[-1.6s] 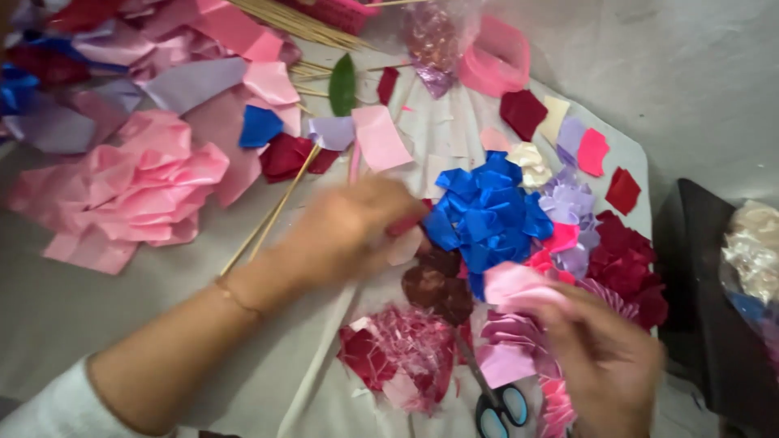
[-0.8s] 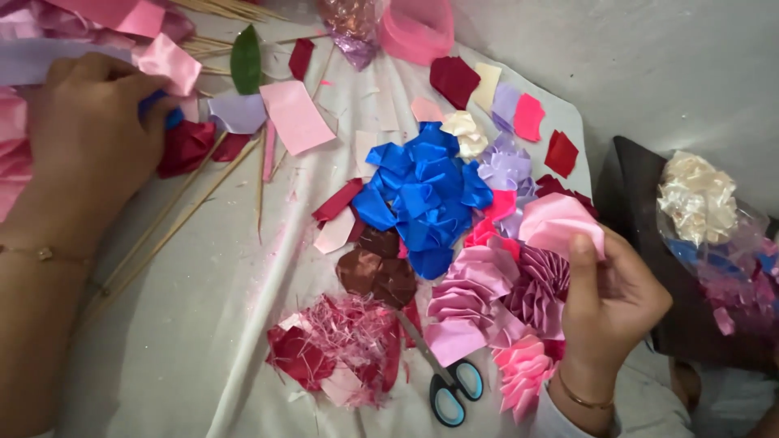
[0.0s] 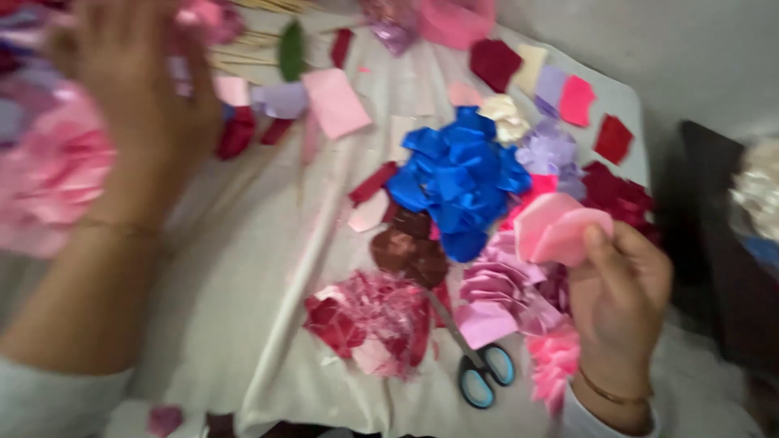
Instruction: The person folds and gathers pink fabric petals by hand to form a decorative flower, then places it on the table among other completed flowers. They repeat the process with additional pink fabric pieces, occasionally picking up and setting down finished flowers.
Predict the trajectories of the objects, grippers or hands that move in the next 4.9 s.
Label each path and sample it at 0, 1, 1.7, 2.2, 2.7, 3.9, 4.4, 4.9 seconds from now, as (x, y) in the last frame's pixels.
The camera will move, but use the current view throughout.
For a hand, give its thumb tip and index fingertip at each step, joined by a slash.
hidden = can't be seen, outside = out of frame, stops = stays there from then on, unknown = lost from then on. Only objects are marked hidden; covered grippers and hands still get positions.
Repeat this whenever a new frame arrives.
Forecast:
stack of pink satin petals: (561, 231) (518, 233) (493, 261) (454, 253) (460, 263) (633, 358) (603, 321) (603, 321)
single pink satin petal: (272, 106) (433, 215) (440, 237) hidden hidden hidden hidden hidden
light pink ribbon piece: hidden (216, 74) (216, 74) (216, 74) (216, 74) hidden hidden (236, 68)
left hand: (183, 30)/(188, 20) (423, 230)/(428, 245) (428, 248)/(436, 215) (440, 280)/(457, 231) (436, 291)/(443, 219) unknown
right hand: (591, 230)/(567, 230) (537, 239)/(561, 226) (505, 258)/(503, 251) (460, 257)/(475, 251) (459, 272)/(491, 237) (641, 376)/(646, 351) outside/(664, 404) (600, 428)/(621, 396)

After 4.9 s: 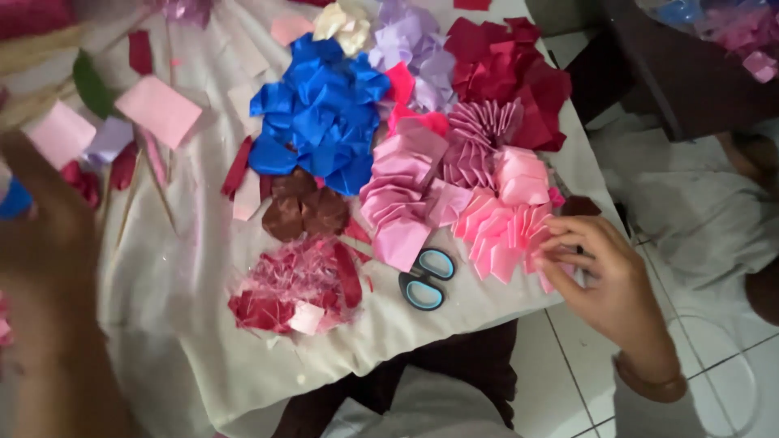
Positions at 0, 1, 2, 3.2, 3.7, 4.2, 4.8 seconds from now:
small hot pink pipe-cleaner flower: hidden (563, 166) (476, 198) (316, 203) (316, 180) (312, 173) (316, 179)
hot pink looped pipe-cleaner flower: hidden hidden (513, 202) (402, 221) (380, 225) (375, 240) (375, 241)
light pink pipe-cleaner flower: hidden hidden (495, 176) (390, 191) (351, 185) (350, 210) (349, 204)
left hand: (16, 143)/outside (520, 323)/(532, 256) (483, 210)/(485, 185) (315, 211)/(327, 189) (308, 206)/(314, 161) (306, 200)/(309, 159) (318, 222)/(314, 169)
right hand: (540, 265)/(546, 228) (578, 174)/(567, 155) (514, 208)/(518, 186) (414, 217)/(402, 200) (391, 222)/(372, 190) (386, 233)/(368, 211) (385, 242)/(365, 208)

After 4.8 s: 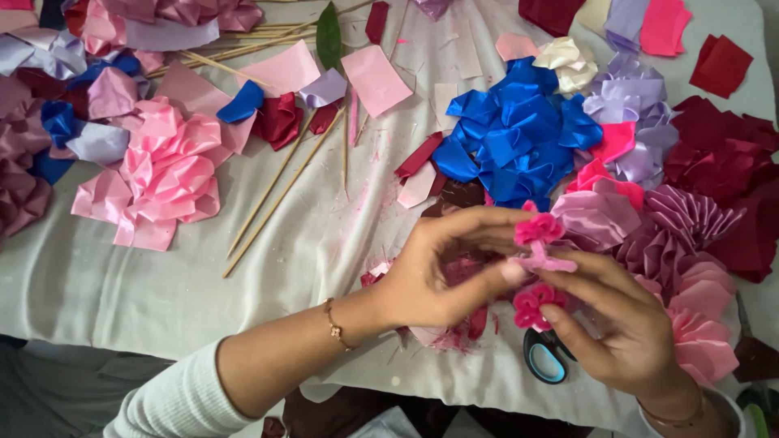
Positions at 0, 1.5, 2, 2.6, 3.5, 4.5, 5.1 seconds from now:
small hot pink pipe-cleaner flower: (539, 229) (536, 240) (551, 255) (566, 275) (556, 269) (574, 280) (587, 264)
hot pink looped pipe-cleaner flower: (538, 304) (588, 297) (605, 240) (594, 232) (582, 247) (600, 265) (608, 237)
light pink pipe-cleaner flower: (543, 262) (528, 262) (535, 272) (542, 293) (540, 288) (545, 292) (529, 254)
left hand: (523, 273)/(538, 217) (528, 271)/(540, 216) (532, 285)/(538, 215) (537, 301)/(552, 258) (537, 296)/(551, 257) (542, 299)/(554, 276) (526, 262)/(524, 250)
right hand: (547, 310)/(544, 268) (575, 298)/(580, 287) (609, 261)/(610, 253) (598, 268)/(603, 245) (581, 279)/(593, 260) (565, 293)/(595, 247) (582, 273)/(593, 256)

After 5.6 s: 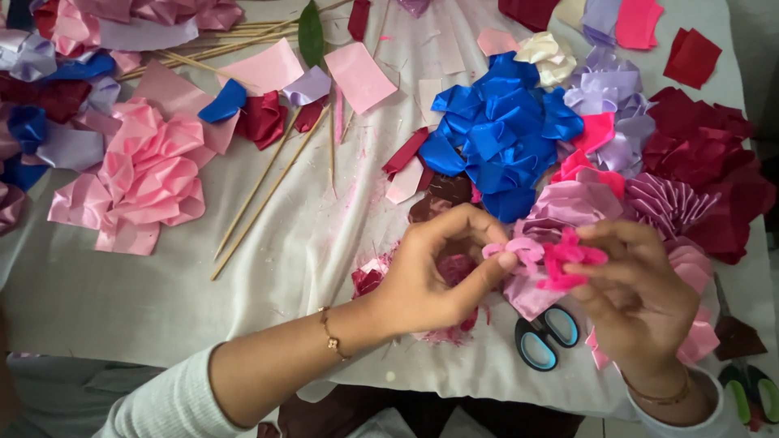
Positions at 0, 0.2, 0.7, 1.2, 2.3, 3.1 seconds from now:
small hot pink pipe-cleaner flower: (562, 280) (564, 279) (552, 296) (539, 297) (455, 165) (492, 195)
hot pink looped pipe-cleaner flower: (576, 252) (566, 244) (539, 229) (490, 207) (487, 219) (507, 243)
light pink pipe-cleaner flower: (514, 252) (507, 250) (509, 254) (522, 259) (475, 180) (512, 212)
left hand: (514, 257)/(507, 254) (502, 257)/(499, 253) (505, 263)/(504, 256) (517, 268)/(530, 243) (453, 181)/(455, 167) (480, 209)/(484, 192)
right hand: (575, 284)/(573, 270) (575, 280)/(572, 265) (567, 299)/(556, 286) (557, 304)/(556, 289) (491, 228)/(492, 222) (521, 244)/(525, 229)

